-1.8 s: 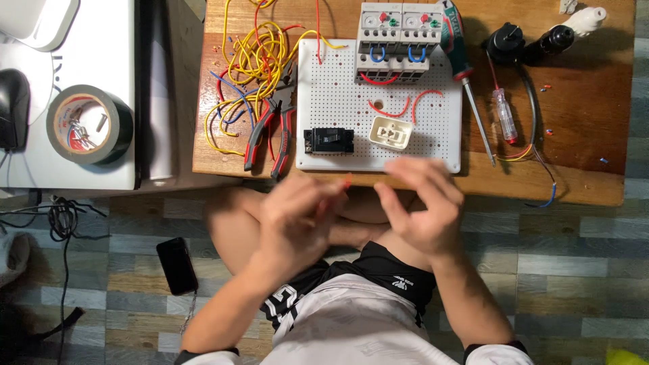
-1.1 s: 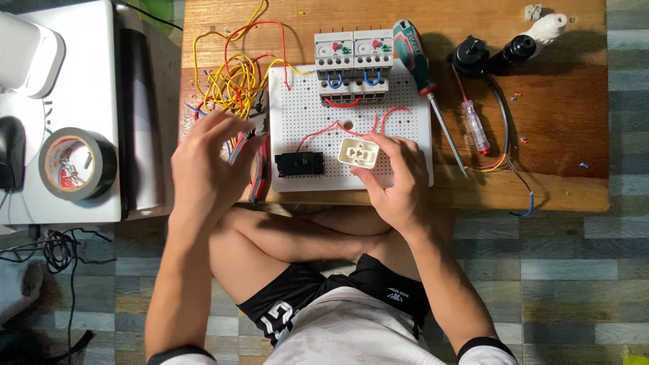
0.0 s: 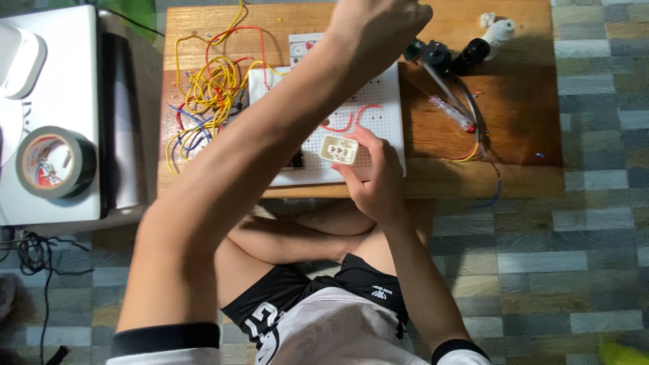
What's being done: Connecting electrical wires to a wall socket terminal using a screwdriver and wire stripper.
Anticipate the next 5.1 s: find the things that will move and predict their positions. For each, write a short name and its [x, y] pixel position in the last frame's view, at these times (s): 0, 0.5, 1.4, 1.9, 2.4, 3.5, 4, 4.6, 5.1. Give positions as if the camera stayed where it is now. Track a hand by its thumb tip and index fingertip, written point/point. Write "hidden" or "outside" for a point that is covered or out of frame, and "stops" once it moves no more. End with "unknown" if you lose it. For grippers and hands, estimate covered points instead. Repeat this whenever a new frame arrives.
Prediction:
white wall socket: [339, 150] [336, 158] [330, 164] [332, 165] [335, 165] stops
green and red handled screwdriver: [418, 55] [198, 168] [225, 206] [228, 206] [242, 215] [273, 237] [276, 242] stops
left hand: [403, 7]/[400, 19] [189, 190]/[186, 175] [222, 231]/[218, 211] [224, 235]/[217, 215] [242, 248]/[234, 223] [279, 265]/[271, 241] [282, 272]/[273, 249] [270, 270]/[260, 250] [272, 272]/[268, 247]
right hand: [336, 165]/[356, 128] [335, 173]/[355, 131] [334, 178]/[335, 153] [334, 178]/[334, 165] [335, 186]/[340, 172] [344, 184]/[349, 168] [346, 182]/[350, 166] [351, 188]/[350, 169] [350, 189]/[350, 169]

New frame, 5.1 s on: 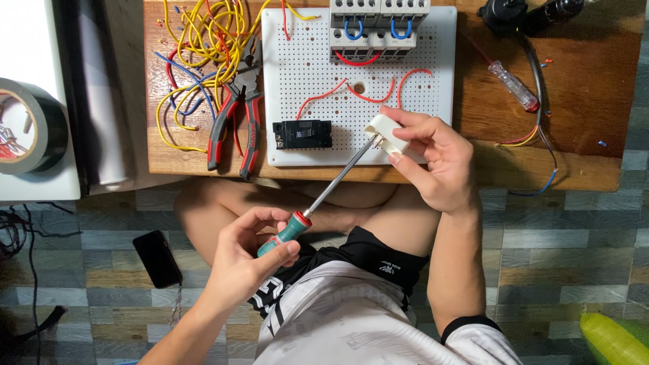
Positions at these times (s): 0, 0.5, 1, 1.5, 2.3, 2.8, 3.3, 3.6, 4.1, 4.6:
white wall socket: [387, 134] [386, 134] [386, 135] [387, 135] [386, 134] [402, 117] [435, 108] [437, 102] stops
green and red handled screwdriver: [297, 223] [301, 225] [302, 226] [303, 227] [303, 228] [310, 230] [353, 163] [363, 144] [363, 104] [363, 104]
short red wire: [319, 96] [319, 96] [319, 96] [319, 96] [319, 96] [319, 96] [319, 96] [319, 96] [319, 96] [331, 62]
left hand: [294, 250]/[287, 220] [293, 247]/[290, 211] [289, 239]/[291, 209] [286, 233]/[295, 207] [298, 244]/[300, 205] [309, 267]/[298, 224] [399, 212]/[370, 157] [412, 199]/[374, 128] [352, 130]/[358, 110] [305, 74]/[303, 67]
right hand: [395, 162]/[400, 139] [394, 162]/[399, 139] [393, 162]/[398, 140] [393, 162]/[398, 140] [394, 161]/[397, 139] [409, 145]/[418, 110] [444, 127]/[457, 96] [450, 123]/[464, 91] [453, 116]/[462, 86] [453, 120]/[465, 82]

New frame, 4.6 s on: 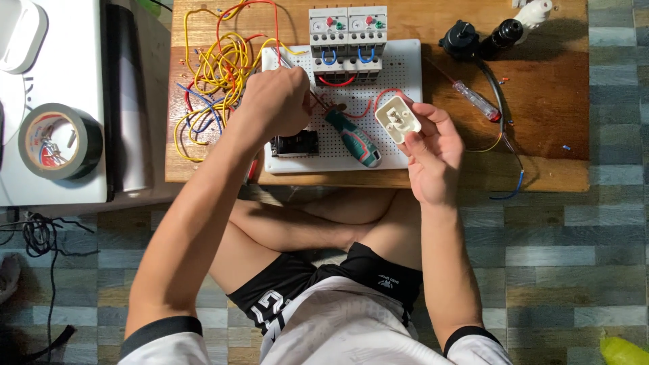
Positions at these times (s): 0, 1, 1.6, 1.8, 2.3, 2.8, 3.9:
white wall socket: [398, 120] [380, 156] [375, 179] [375, 181] [374, 185] [370, 188] [351, 199]
short red wire: [318, 100] [338, 154] [343, 178] [347, 181] [347, 181] [346, 183] [328, 193]
left hand: [302, 113]/[300, 109] [324, 156]/[330, 152] [361, 206]/[331, 183] [360, 206]/[337, 181] [340, 193]/[336, 178] [339, 192]/[337, 185] [328, 202]/[336, 192]
right hand: [408, 130]/[416, 104] [397, 167]/[396, 143] [386, 199]/[388, 167] [387, 201]/[387, 169] [387, 202]/[384, 171] [385, 205]/[382, 175] [360, 221]/[366, 193]

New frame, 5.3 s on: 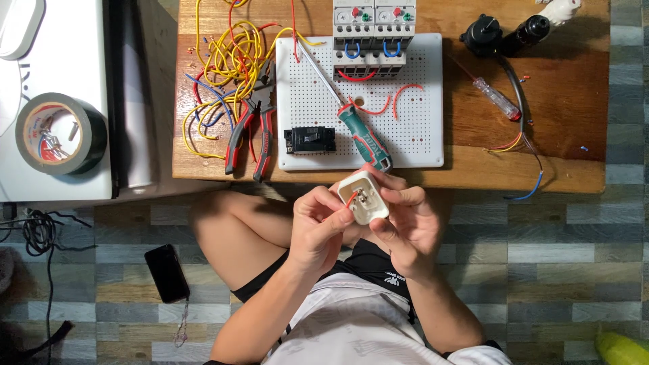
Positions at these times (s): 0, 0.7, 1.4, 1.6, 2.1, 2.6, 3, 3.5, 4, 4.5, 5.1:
white wall socket: [363, 198] [357, 211] [313, 183] [311, 174] [310, 163] [309, 160] [304, 142] outside outside outside outside
green and red handled screwdriver: [349, 116] [349, 116] [350, 124] [387, 132] [455, 218] [451, 219] [460, 193] outside outside outside outside
short red wire: [350, 201] [346, 213] [286, 201] [284, 194] hidden hidden hidden hidden hidden outside outside
left hand: [352, 214]/[343, 215] [346, 225]/[335, 225] [313, 195]/[303, 197] [307, 191]/[294, 192] [317, 189]/[300, 192] [316, 186]/[301, 190] [312, 175]/[295, 176] [297, 20]/[274, 33] [286, 14]/[262, 23] [289, 34]/[270, 41] [296, 21]/[278, 21]
right hand: [365, 227]/[376, 197] [361, 241]/[361, 186] [366, 142]/[363, 122] [417, 160]/[422, 134] [493, 244]/[500, 229] [481, 242]/[494, 228] [489, 221]/[511, 194] outside outside outside outside

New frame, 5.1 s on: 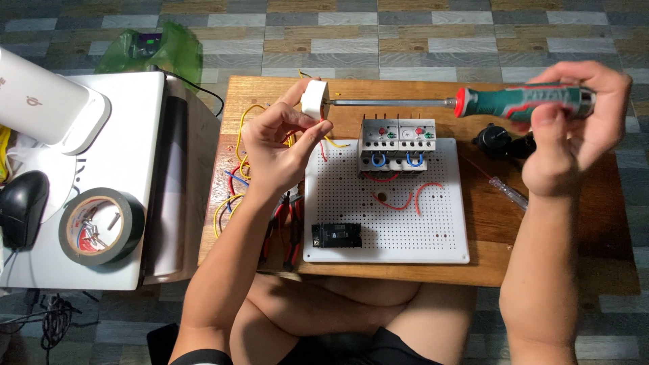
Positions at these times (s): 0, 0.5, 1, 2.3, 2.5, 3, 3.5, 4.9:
green and red handled screwdriver: [472, 102] [467, 106] [461, 107] [461, 110] [460, 109] [460, 112] [459, 114] [454, 114]
right hand: [538, 106]/[560, 70] [549, 112]/[546, 72] [524, 123]/[551, 69] [531, 106]/[543, 74] [524, 118]/[549, 63] [520, 115]/[536, 86] [527, 113]/[520, 100] [508, 123]/[524, 82]

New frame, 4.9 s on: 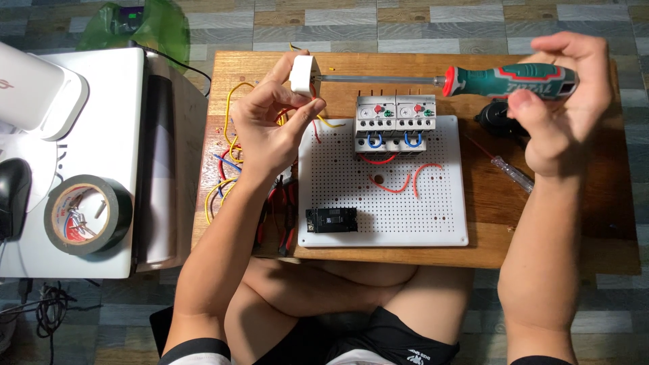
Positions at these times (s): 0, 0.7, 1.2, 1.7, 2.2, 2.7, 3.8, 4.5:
white wall socket: [304, 77] [304, 78] [304, 79] [303, 79] [307, 83] [304, 82] [333, 110] [341, 139]
green and red handled screwdriver: [458, 82] [458, 84] [458, 83] [460, 83] [467, 82] [462, 86] [500, 92] [519, 133]
short red wire: [313, 93] [313, 94] [313, 95] [314, 96] [318, 101] [316, 100] [321, 139] [327, 169]
left hand: [321, 108]/[307, 111] [322, 111]/[307, 112] [322, 111]/[304, 115] [323, 113]/[304, 116] [326, 117]/[308, 121] [324, 116]/[298, 126] [325, 135]/[314, 128] [339, 158]/[340, 111]
right hand: [518, 90]/[539, 42] [528, 73]/[525, 69] [527, 75]/[527, 71] [515, 87]/[533, 65] [514, 97]/[550, 39] [535, 78]/[520, 74] [579, 81]/[599, 60] [588, 151]/[608, 101]

